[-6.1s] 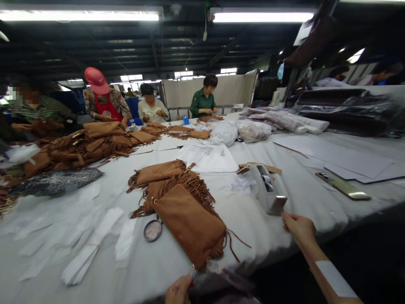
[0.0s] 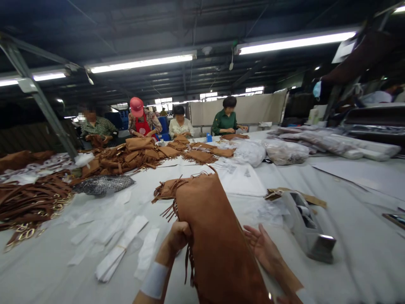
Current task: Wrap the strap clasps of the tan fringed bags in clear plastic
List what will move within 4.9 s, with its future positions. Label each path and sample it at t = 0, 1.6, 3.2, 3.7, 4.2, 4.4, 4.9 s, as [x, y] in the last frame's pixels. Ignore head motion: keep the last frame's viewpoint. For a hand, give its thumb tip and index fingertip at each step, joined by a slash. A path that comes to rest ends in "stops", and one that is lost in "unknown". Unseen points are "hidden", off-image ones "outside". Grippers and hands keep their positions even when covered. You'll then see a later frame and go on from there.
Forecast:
tan fringed bag: [215, 241] [210, 210] hidden [206, 212] stops
long clear plastic sleeve: hidden hidden [119, 241] outside outside outside outside
left hand: [190, 232]/[193, 228] [200, 294]/[197, 282] [129, 233]/[130, 232] outside/[181, 294] unknown
right hand: [258, 223]/[242, 229] [220, 256]/[222, 274] unknown

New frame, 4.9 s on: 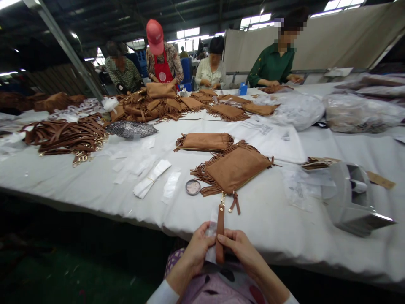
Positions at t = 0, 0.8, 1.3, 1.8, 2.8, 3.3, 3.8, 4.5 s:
tan fringed bag: [237, 168] [234, 168] [235, 169] [236, 168] [233, 169] [232, 169] [231, 169] [232, 177]
long clear plastic sleeve: [212, 239] [215, 234] [218, 236] [217, 222] [209, 242] [208, 246] [200, 257] [203, 247]
left hand: [221, 237]/[217, 224] [216, 209]/[213, 225] [224, 201]/[220, 209] [213, 213]/[209, 213] [211, 239]/[215, 240] [213, 234]/[218, 236] [214, 234]/[211, 235] [216, 223]/[215, 226]
right hand: [217, 234]/[217, 243] [221, 235]/[217, 242] [223, 238]/[221, 249] [229, 227]/[223, 230] [217, 220]/[216, 226] [216, 216]/[214, 219] [216, 216]/[214, 223] [216, 204]/[214, 211]

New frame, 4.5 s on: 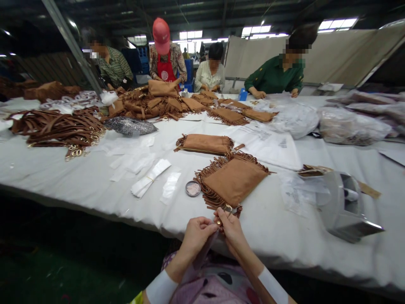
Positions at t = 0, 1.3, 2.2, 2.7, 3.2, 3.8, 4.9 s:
long clear plastic sleeve: [204, 249] [198, 248] [209, 247] [206, 244] [206, 253] [218, 226] [208, 254]
left hand: [217, 226]/[215, 228] [221, 215]/[219, 218] [225, 215]/[221, 215] [220, 218]/[218, 228] [220, 225]/[216, 231] [217, 226]/[219, 222] [220, 228]/[220, 233]
right hand: [218, 206]/[215, 213] [220, 211]/[222, 220] [227, 219]/[225, 226] [225, 217]/[224, 226] [220, 224]/[220, 235] [218, 223]/[221, 230] [222, 213]/[222, 226]

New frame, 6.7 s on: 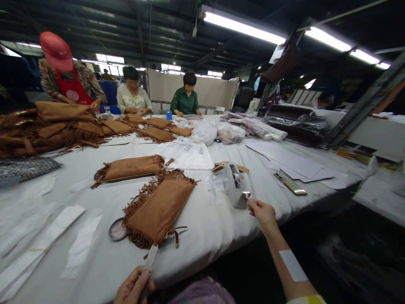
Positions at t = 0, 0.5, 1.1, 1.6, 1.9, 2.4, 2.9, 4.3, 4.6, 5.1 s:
tan fringed bag: [159, 208] [160, 205] [157, 207] [158, 206] [158, 207] [159, 206] [158, 207] [161, 199] [161, 197] [161, 201]
long clear plastic sleeve: [148, 258] [149, 256] [150, 258] [151, 258] [152, 256] [153, 256] [151, 263] [145, 284] [154, 269] [146, 272]
right hand: [248, 197]/[247, 201] [232, 215]/[232, 217] [148, 262]/[154, 271] [149, 259]/[155, 263] [149, 259]/[158, 267] [150, 259]/[161, 268] [152, 270]/[148, 275] [157, 221]/[155, 224] [161, 223]/[158, 226] [182, 219]/[183, 221]

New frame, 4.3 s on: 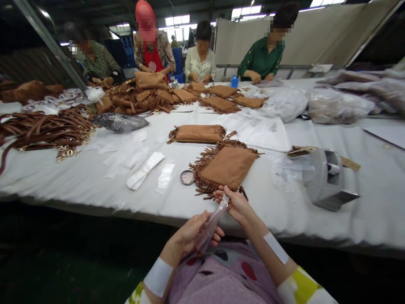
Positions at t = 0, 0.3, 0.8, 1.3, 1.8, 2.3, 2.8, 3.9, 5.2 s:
tan fringed bag: [229, 168] [229, 167] [228, 170] [229, 171] [249, 177] [245, 174] stops
long clear plastic sleeve: [211, 226] [217, 220] [211, 218] [216, 213] [202, 217] stops
left hand: [208, 209]/[220, 220] [216, 227]/[219, 233] [207, 228]/[210, 235] [221, 195]/[210, 182] [217, 182]/[220, 167] [213, 181]/[212, 169] [194, 184]/[191, 173] [158, 168]/[159, 168] [160, 163]/[162, 163]
right hand: [222, 186]/[219, 188] [223, 189]/[220, 190] [247, 194]/[245, 196] [245, 197]/[237, 195] [212, 202]/[212, 207] [218, 196]/[216, 207] [221, 201]/[218, 210] [215, 208]/[218, 220] [213, 207]/[217, 216]

